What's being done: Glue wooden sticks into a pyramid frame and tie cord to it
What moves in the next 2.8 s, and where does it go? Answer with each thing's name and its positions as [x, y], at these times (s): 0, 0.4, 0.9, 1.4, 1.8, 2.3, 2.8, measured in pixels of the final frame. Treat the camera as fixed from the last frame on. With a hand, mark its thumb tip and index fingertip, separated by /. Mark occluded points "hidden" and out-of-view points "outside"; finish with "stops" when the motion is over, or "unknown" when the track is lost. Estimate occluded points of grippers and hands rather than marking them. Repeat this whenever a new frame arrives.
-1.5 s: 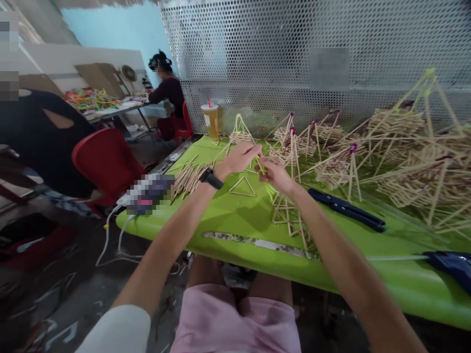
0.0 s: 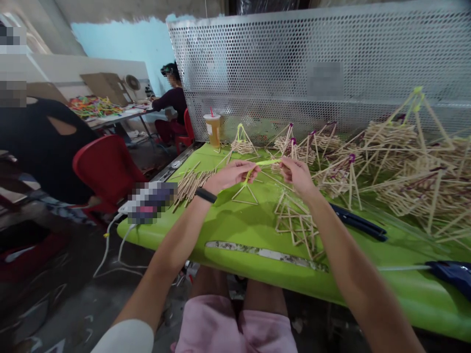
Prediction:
short neon yellow cord: [263, 164] [264, 172] [273, 184] [271, 182] [265, 189] stops
wooden stick pyramid frame: [277, 176] [283, 180] [285, 182] [283, 183] [284, 186] stops
left hand: [257, 166]/[258, 172] [263, 173]/[268, 178] [272, 187]/[269, 190] [271, 190]/[269, 193] [271, 180]/[273, 181] [270, 183]/[268, 188] [271, 191]/[268, 193]
right hand: [278, 157]/[282, 169] [277, 157]/[283, 171] [276, 158]/[280, 171] [274, 160]/[277, 172] [268, 172]/[271, 181] stops

